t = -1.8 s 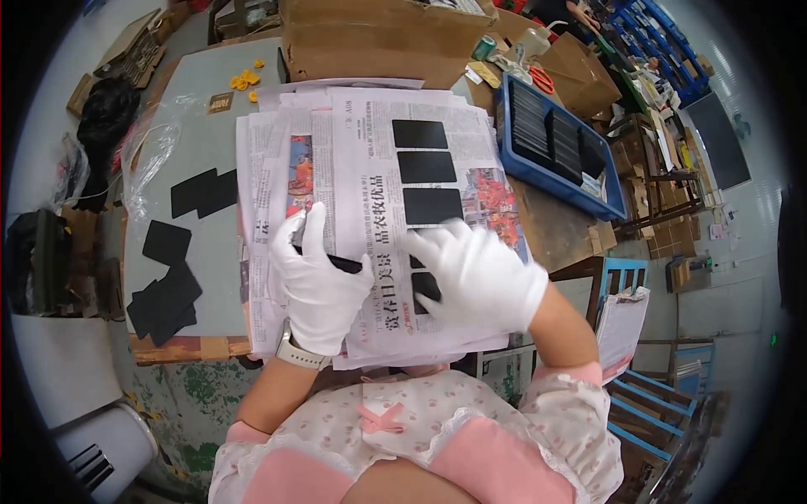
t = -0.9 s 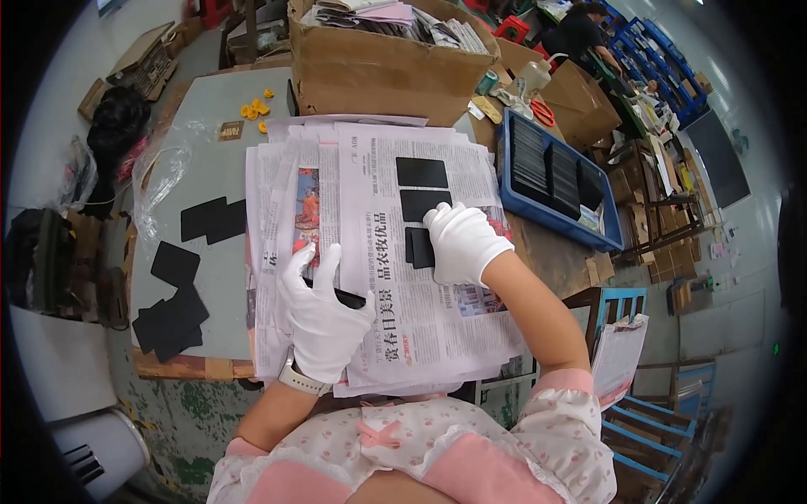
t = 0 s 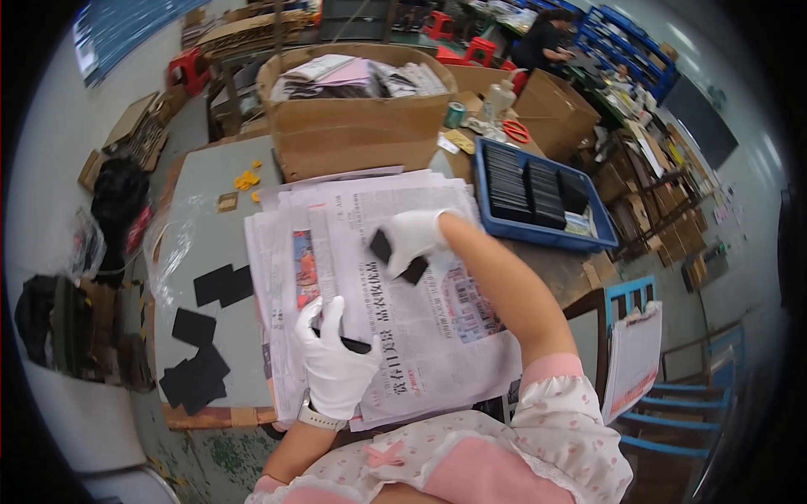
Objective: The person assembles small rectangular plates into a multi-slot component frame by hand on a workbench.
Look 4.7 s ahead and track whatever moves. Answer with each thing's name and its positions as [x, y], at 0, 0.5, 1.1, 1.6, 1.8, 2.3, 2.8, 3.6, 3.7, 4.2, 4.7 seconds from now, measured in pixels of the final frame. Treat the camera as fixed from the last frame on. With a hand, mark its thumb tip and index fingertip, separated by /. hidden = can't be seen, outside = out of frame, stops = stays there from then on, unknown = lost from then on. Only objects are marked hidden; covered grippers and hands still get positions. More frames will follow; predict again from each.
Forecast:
stack of black plates: [353, 344] [343, 350] [402, 336] [408, 359] [440, 373] [583, 210] [568, 204] [569, 195] [578, 215] stops
left hand: [363, 334]/[327, 292] [357, 335]/[308, 289] [365, 332]/[363, 279] [435, 384]/[427, 359] [455, 379]/[449, 375] [418, 314]/[419, 311] [411, 308]/[413, 314] [403, 301]/[398, 299] [402, 304]/[396, 299] [405, 295]/[407, 300] [384, 298]/[386, 299]
right hand: [389, 272]/[386, 251] [359, 363]/[353, 326] [375, 367]/[367, 307] [452, 361]/[447, 322] [495, 352]/[484, 341] [582, 205]/[587, 202] [569, 203]/[561, 178] [564, 182]/[597, 180] [589, 177]/[613, 179] [596, 360]/[610, 354] [611, 358]/[615, 360]

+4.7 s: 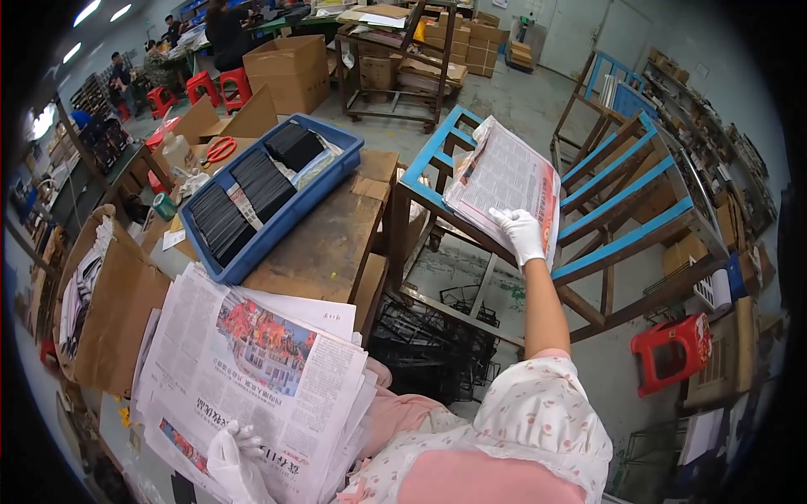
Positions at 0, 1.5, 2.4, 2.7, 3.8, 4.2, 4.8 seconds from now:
newspaper sheet with red banner: [504, 185] [248, 406] stops
black multi-slot frame: hidden [504, 192] [512, 189] [501, 195] [522, 193] [513, 194] [511, 187]
left hand: [212, 422]/[222, 414] [245, 431]/[210, 409] stops
right hand: [481, 208]/[490, 203] [385, 211]/[405, 201] [507, 216]/[533, 234] [512, 205]/[537, 219] [521, 213]/[542, 226] [501, 204]/[531, 221] [490, 222]/[497, 199]

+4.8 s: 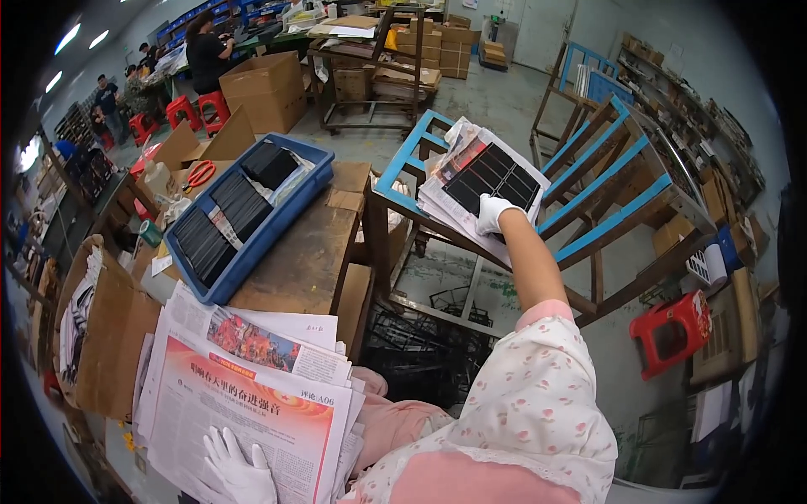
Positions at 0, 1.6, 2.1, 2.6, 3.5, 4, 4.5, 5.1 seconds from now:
black multi-slot frame: [492, 184] [143, 477] [141, 460] [142, 453] [146, 456] [146, 456] [146, 455] [151, 451]
right hand: [475, 221]/[481, 197] [156, 429]/[149, 393] [144, 398]/[129, 361] [140, 398]/[147, 381] [119, 377]/[141, 381] [81, 354]/[101, 349] [78, 353]/[97, 354] [85, 356]/[97, 343]

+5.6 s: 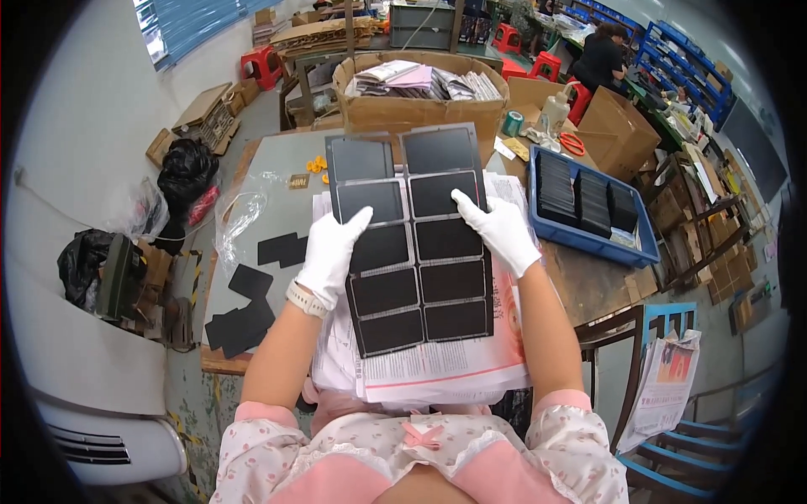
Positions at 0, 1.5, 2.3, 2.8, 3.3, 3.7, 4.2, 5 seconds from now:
black multi-slot frame: [412, 237] [416, 216] [424, 215] [413, 238] [413, 229] [433, 267] [378, 264] [355, 272]
left hand: [359, 202]/[361, 201] [374, 264]/[366, 278] [389, 297]/[376, 303] [379, 299]/[369, 307] [381, 294]/[371, 300] [378, 304]/[355, 327] [344, 225]/[342, 256] [327, 271]/[331, 298]
right hand: [444, 197]/[456, 214] [452, 231]/[453, 240] [462, 224]/[462, 229] [456, 302]/[464, 279] [458, 283]/[465, 272] [473, 283]/[483, 283] [419, 281]/[416, 250] [382, 199]/[391, 191]

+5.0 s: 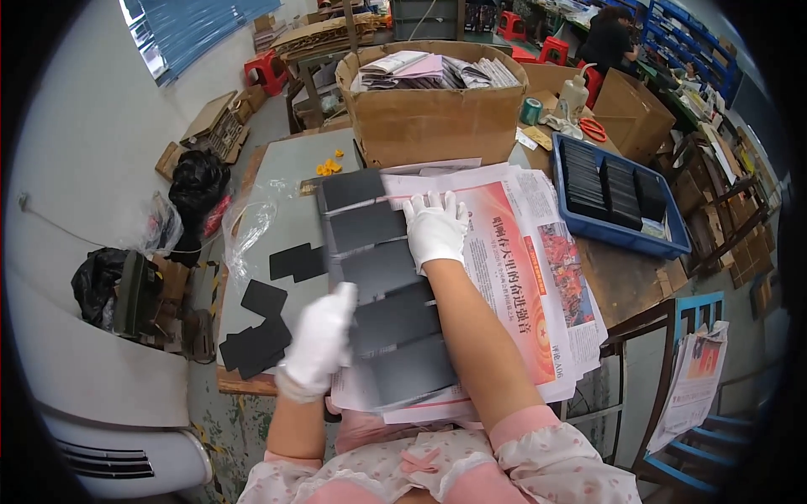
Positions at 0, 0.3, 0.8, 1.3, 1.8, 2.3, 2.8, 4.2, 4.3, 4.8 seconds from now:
black multi-slot frame: [376, 283] [336, 308] [331, 310] [370, 255] [538, 268] [532, 284] [534, 286] [479, 278] [473, 281] [454, 271]
left hand: [344, 287]/[350, 315] [270, 293]/[284, 313] [259, 290]/[279, 302] [288, 238]/[316, 262] [519, 251]/[493, 215] [528, 264]/[499, 217] [525, 268]/[497, 220] [471, 299]/[460, 322] [462, 301]/[450, 324] [456, 304]/[449, 328]
right hand: [402, 200]/[411, 191] [402, 201]/[412, 189] [401, 203]/[411, 191] [421, 166]/[408, 188] [563, 224]/[575, 233] [548, 224]/[559, 235] [546, 237]/[555, 242] [532, 273]/[539, 248] [533, 295]/[538, 270] [488, 180]/[489, 183]

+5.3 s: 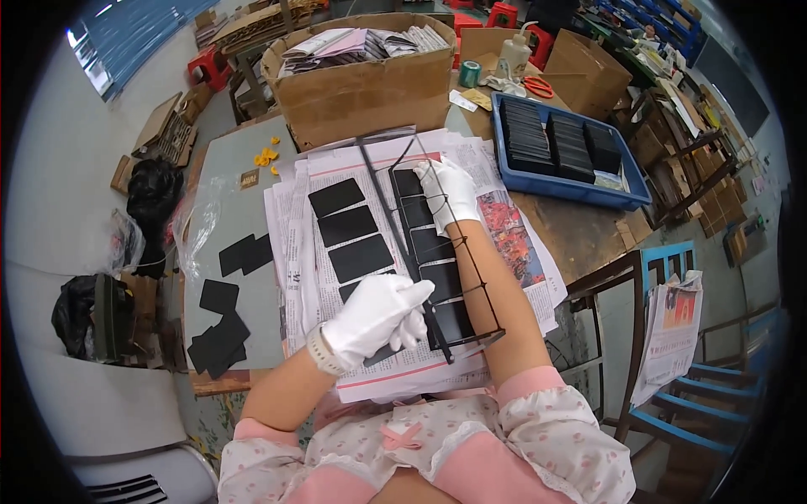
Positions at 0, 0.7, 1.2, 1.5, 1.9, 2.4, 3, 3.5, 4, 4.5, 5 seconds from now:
black multi-slot frame: [429, 246] [379, 253] [347, 211] [393, 207] [568, 326] [516, 376] hidden hidden hidden hidden hidden
stack of black plates: [382, 352] [382, 352] [382, 352] [382, 352] [382, 352] [382, 352] [369, 338] [356, 311] [339, 315] [344, 319] [338, 314]
small bunch of black plates: [361, 257] [361, 257] [361, 257] [361, 257] [361, 257] [361, 257] [361, 257] [361, 257] [348, 247] [333, 201] [329, 278]
left hand: [408, 277]/[399, 309] [328, 258]/[328, 287] [246, 223]/[247, 258] [250, 270]/[252, 302] [434, 355]/[431, 346] [363, 326]/[373, 323] [376, 360]/[346, 316] [390, 311]/[330, 268] [381, 313]/[332, 274] [387, 317]/[339, 278] [384, 311]/[319, 274]
right hand: [412, 165]/[414, 160] [415, 164]/[416, 160] [414, 151]/[419, 144] [442, 157]/[412, 176] [662, 292]/[642, 295] [561, 377]/[562, 383] [375, 338]/[378, 307] [364, 304]/[382, 286] [360, 265]/[354, 217] [345, 216]/[344, 174] [333, 290]/[351, 270]

